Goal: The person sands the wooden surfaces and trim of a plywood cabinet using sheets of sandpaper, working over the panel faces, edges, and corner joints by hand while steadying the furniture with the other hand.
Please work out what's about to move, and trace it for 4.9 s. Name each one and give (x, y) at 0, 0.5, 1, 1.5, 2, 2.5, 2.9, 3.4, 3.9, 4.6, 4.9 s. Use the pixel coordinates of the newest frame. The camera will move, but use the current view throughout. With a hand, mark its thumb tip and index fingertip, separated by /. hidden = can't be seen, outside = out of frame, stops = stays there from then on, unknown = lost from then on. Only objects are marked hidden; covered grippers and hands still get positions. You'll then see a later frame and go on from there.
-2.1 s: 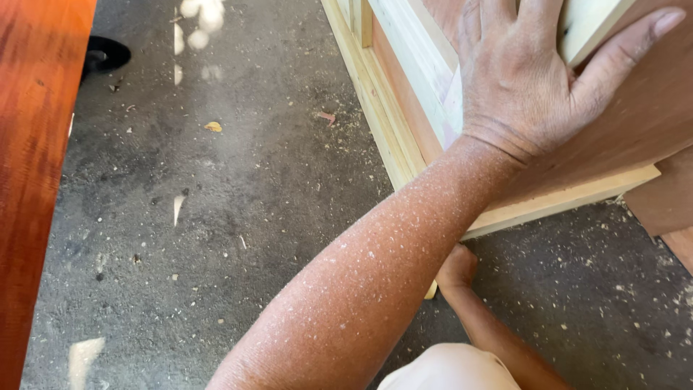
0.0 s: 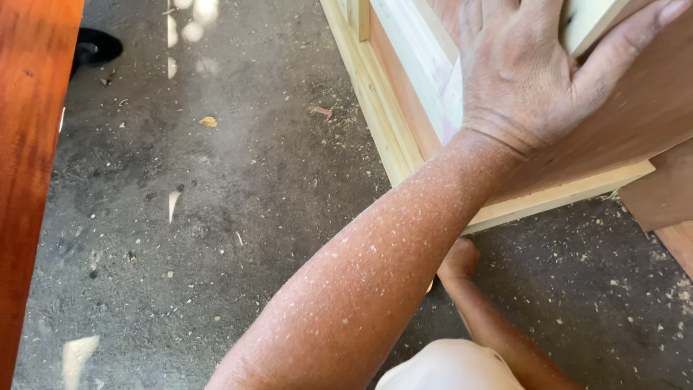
folded sheet of sandpaper: (430, 286) (435, 269) (440, 252) (445, 235) (401, 202) (438, 134) (441, 50) (470, 16) (432, 158) (441, 135) (403, 42)
right hand: (429, 232)/(436, 239) (431, 230)/(434, 237) (447, 225)/(451, 229) (465, 191)/(457, 192) (452, 155)/(441, 162) (441, 117)/(446, 130) (458, 52)/(433, 76) (471, 45)/(473, 51) (471, 4)/outside (461, 9)/outside (477, 4)/outside

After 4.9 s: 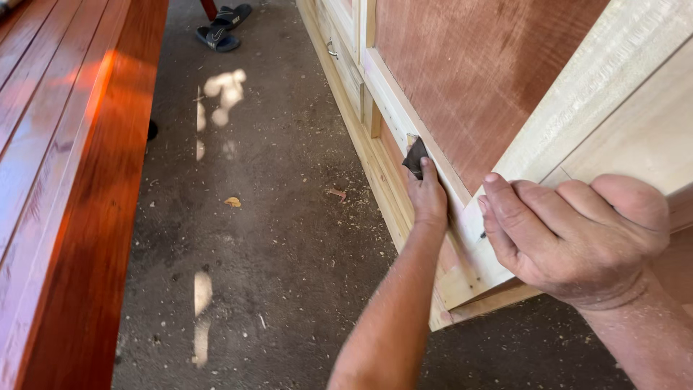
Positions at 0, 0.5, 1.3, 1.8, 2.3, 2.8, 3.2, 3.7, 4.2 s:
folded sheet of sandpaper: (415, 156) (426, 145) (397, 115) (405, 125) (428, 204) (440, 210) (439, 267) (441, 261) (443, 259)
left hand: (430, 162)/(425, 150) (438, 161)/(421, 143) (410, 129)/(404, 117) (418, 137)/(409, 118) (439, 211)/(441, 201) (451, 223)/(435, 199) (457, 277)/(450, 258) (449, 271)/(456, 273) (448, 264)/(454, 263)
right hand: (490, 197)/(498, 179) (480, 198)/(499, 189) (484, 207)/(492, 192) (491, 213)/(493, 193) (490, 204)/(493, 191) (484, 198)/(494, 189) (485, 193)/(495, 192) (486, 183)/(499, 188) (484, 178)/(497, 182)

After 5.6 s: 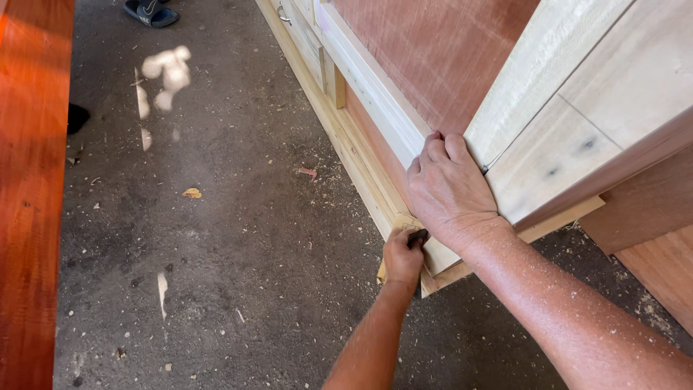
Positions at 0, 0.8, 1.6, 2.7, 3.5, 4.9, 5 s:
folded sheet of sandpaper: (413, 237) (428, 243) (421, 236) (424, 278) (399, 229) (398, 231) (401, 239)
left hand: (418, 238)/(417, 231) (437, 237)/(440, 233) (430, 237)/(431, 234) (429, 271)/(409, 252) (412, 241)/(387, 224) (409, 243)/(391, 232) (413, 251)/(400, 238)
right hand: (422, 177)/(431, 158) (418, 178)/(431, 166) (421, 175)/(431, 174) (417, 174)/(427, 169) stops

